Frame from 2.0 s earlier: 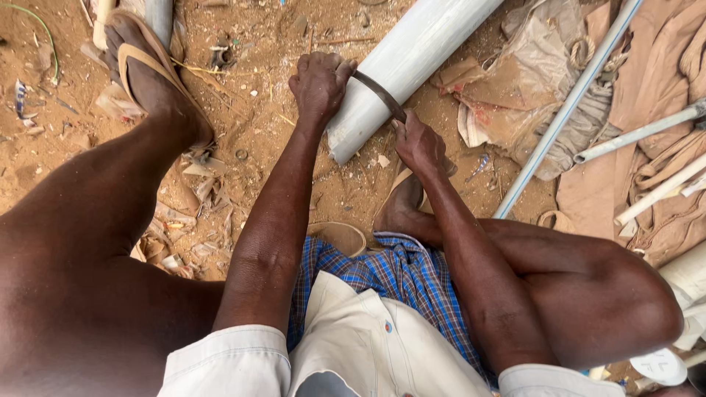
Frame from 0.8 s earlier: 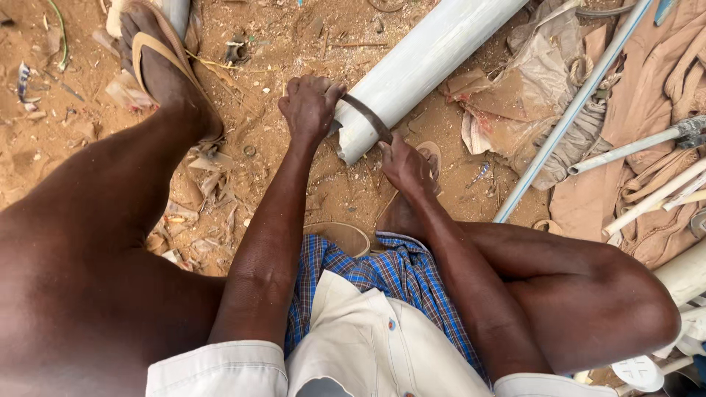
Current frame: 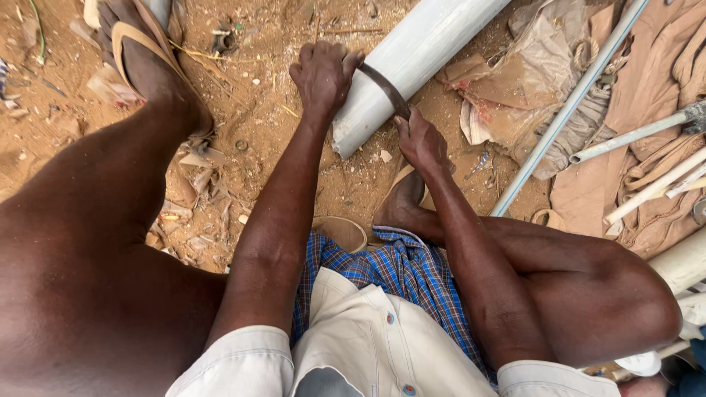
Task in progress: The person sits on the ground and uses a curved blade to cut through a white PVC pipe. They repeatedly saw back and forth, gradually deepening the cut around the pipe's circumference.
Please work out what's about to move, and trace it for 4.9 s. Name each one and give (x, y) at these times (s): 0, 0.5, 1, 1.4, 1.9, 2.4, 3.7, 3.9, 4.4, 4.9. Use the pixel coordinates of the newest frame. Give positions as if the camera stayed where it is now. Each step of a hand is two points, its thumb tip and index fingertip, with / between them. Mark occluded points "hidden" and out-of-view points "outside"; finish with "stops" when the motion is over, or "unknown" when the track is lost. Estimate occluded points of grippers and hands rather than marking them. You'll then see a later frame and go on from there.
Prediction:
curved sickle blade with wooden handle: (393, 94) (364, 126) (391, 93) (366, 122) (388, 101) (373, 118) (364, 121) (360, 121) (385, 91) (358, 117)
left hand: (361, 56)/(347, 65) (323, 94)/(317, 103) (359, 60)/(347, 68) (331, 92)/(323, 101) (351, 65)/(341, 70) (339, 84)/(331, 88) (324, 90)/(318, 98) (320, 86)/(313, 91) (348, 57)/(337, 64) (317, 87)/(312, 93)
right hand: (400, 118)/(407, 115) (374, 144)/(381, 140) (399, 121)/(406, 119) (377, 146)/(384, 142) (396, 121)/(404, 118) (385, 139)/(392, 135) (369, 141)/(380, 141) (367, 137)/(378, 139) (389, 114)/(396, 119) (369, 134)/(378, 134)

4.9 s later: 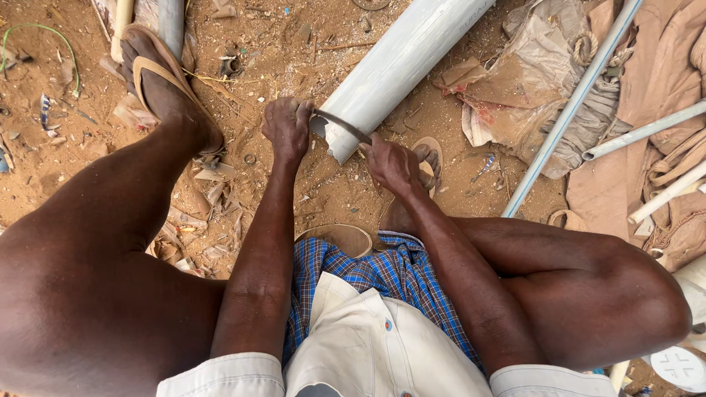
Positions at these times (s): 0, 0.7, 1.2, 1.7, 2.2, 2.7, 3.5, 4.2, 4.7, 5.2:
curved sickle blade with wooden handle: (354, 130) (366, 116) (386, 100) (388, 95) (388, 107) (402, 87) (413, 87) (364, 131) (395, 108) (360, 138)
left hand: (313, 105)/(310, 110) (329, 89)/(324, 97) (349, 74)/(342, 90) (345, 62)/(342, 77) (344, 76)/(340, 93) (358, 53)/(353, 71) (373, 49)/(365, 65) (319, 110)/(314, 124) (352, 80)/(343, 89) (317, 116)/(311, 131)
right hand: (366, 145)/(375, 145) (377, 136)/(386, 140) (398, 120)/(405, 125) (393, 117)/(402, 121) (394, 121)/(404, 127) (401, 112)/(411, 117) (414, 107)/(423, 114) (371, 150)/(381, 150) (402, 122)/(412, 125) (369, 154)/(380, 156)

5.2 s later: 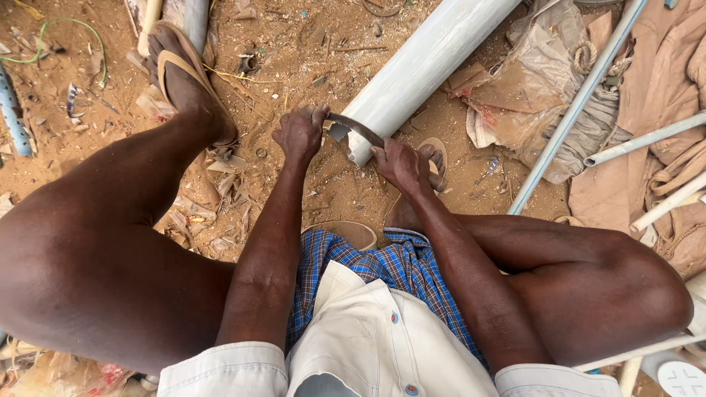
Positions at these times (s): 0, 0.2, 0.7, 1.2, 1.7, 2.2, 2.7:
curved sickle blade with wooden handle: (367, 133) (363, 139) (385, 112) (364, 135) (381, 115) (359, 133) (381, 115)
left hand: (328, 110)/(321, 125) (322, 118)/(319, 133) (346, 85)/(334, 95) (321, 112)/(319, 124) (338, 91)/(330, 101) (317, 110)/(315, 125) (342, 91)/(332, 103)
right hand: (375, 149)/(386, 153) (370, 155)/(382, 157) (391, 128)/(401, 130) (370, 149)/(383, 153) (387, 125)/(401, 130) (366, 147)/(379, 151) (386, 132)/(400, 137)

